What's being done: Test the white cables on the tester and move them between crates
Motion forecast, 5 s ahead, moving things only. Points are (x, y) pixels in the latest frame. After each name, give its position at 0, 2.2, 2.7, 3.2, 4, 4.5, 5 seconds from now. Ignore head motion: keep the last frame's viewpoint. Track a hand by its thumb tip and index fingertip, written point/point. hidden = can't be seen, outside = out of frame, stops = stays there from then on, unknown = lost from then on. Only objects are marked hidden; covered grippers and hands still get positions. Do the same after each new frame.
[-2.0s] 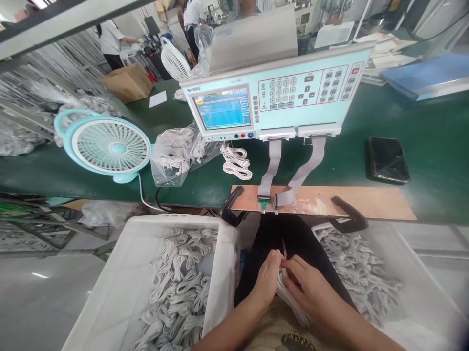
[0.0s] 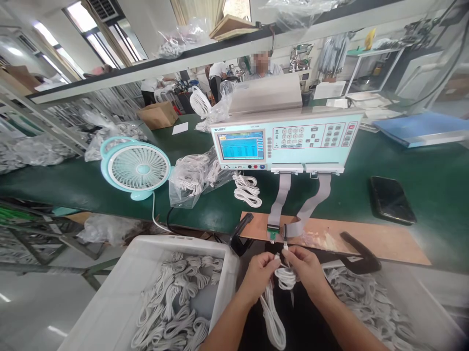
coiled white cable: (285, 275) (278, 264) (279, 261) hidden hidden hidden hidden
coiled white cable: (272, 317) hidden hidden (292, 322) (299, 310) (295, 288) (286, 268)
left hand: (281, 258)/(279, 268) (278, 242)/(275, 254) (279, 244)/(272, 255) (278, 253)/(286, 264) (298, 295)/(296, 298) (290, 272)/(289, 282) (276, 254)/(278, 262)
right hand: (283, 249)/(286, 260) (282, 251)/(281, 252) unknown

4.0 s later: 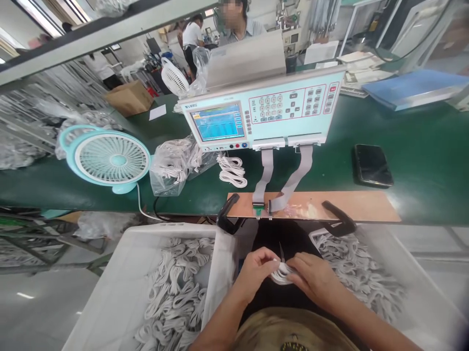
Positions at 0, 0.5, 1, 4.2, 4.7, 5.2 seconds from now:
coiled white cable: (281, 273) (278, 256) (270, 240) hidden hidden hidden
coiled white cable: hidden hidden hidden hidden (266, 256) (283, 285)
coiled white cable: hidden hidden hidden hidden (249, 235) (270, 323)
left hand: (280, 261)/(279, 264) (273, 242)/(273, 251) (260, 229)/(264, 235) unknown
right hand: (290, 272)/(289, 271) (278, 235)/(280, 244) (267, 223)/(268, 230) unknown

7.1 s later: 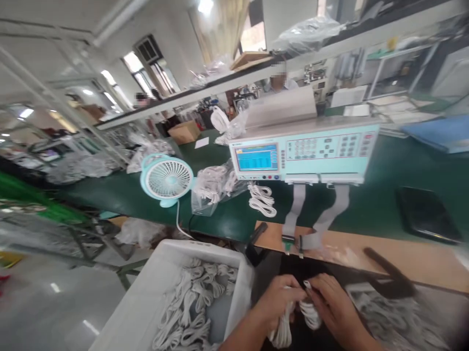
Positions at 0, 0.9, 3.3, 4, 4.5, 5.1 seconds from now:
coiled white cable: (309, 312) (307, 285) hidden hidden hidden hidden
coiled white cable: (282, 327) (286, 305) (303, 324) (322, 302) (315, 286) (298, 313)
left hand: (309, 295)/(303, 297) (296, 267)/(296, 275) (290, 261)/(293, 284) (323, 329)/(315, 337) (300, 291)/(301, 298) (300, 287)/(298, 294)
right hand: (313, 291)/(309, 291) (301, 263)/(302, 273) (372, 332)/(371, 321) (325, 304)/(326, 299) (322, 305)/(330, 274) (305, 305)/(301, 311)

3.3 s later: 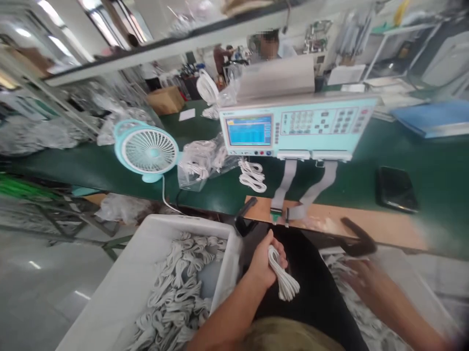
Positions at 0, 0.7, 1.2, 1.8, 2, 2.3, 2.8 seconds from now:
coiled white cable: (283, 276) (300, 260) (295, 247) (280, 269) (286, 256) (284, 247) (287, 245)
left hand: (275, 229)/(277, 247) (299, 278)/(291, 285) (282, 252)/(283, 257) (283, 248)/(280, 255) (281, 241)/(280, 248) (280, 233)/(281, 239) (276, 232)/(277, 243)
right hand: (336, 277)/(336, 270) (303, 260)/(303, 257) (299, 261)/(309, 237) (286, 262)/(282, 267) (288, 240)/(288, 251) (285, 231)/(283, 238) (285, 228)/(284, 236)

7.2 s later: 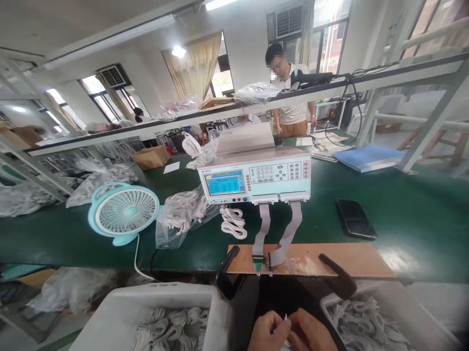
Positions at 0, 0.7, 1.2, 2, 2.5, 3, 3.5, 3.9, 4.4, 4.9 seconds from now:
coiled white cable: (285, 341) (279, 348) outside (270, 303) (268, 298) (266, 298) (267, 296) stops
coiled white cable: hidden outside outside (274, 341) (275, 337) (277, 326) (278, 326) (279, 328) (278, 322) (264, 319)
right hand: (290, 326)/(292, 334) (289, 337)/(280, 340) (279, 336)/(274, 341) (266, 279)/(270, 289) (266, 276)/(268, 285) (266, 278)/(270, 288) (267, 278)/(269, 287) (268, 278)/(269, 286) (267, 277)/(264, 279) (268, 277)/(266, 281)

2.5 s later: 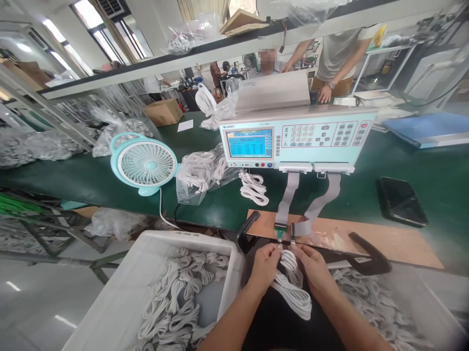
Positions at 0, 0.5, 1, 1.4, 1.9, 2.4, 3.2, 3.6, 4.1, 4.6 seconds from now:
coiled white cable: (289, 263) (288, 263) (288, 262) (288, 263) (290, 260) (290, 260) (333, 295) hidden hidden hidden
coiled white cable: (294, 295) (297, 288) (299, 288) (299, 289) (298, 284) (285, 280) (301, 311) (315, 303) (298, 314) (298, 304)
left hand: (280, 247)/(282, 259) (280, 245)/(283, 255) (280, 245)/(285, 249) (282, 245)/(286, 251) (282, 244)/(285, 253) (285, 239)/(283, 254) (287, 252)/(291, 265) (296, 258)/(301, 275) (308, 295)/(301, 301) (299, 282)/(295, 289)
right hand: (291, 245)/(290, 252) (291, 246)/(292, 255) (291, 247)/(290, 254) (291, 247)/(289, 253) (292, 246)/(285, 246) (291, 246)/(286, 248) (326, 268)/(331, 279) (330, 311)/(318, 298) (306, 308)/(306, 313) (307, 300)/(301, 305)

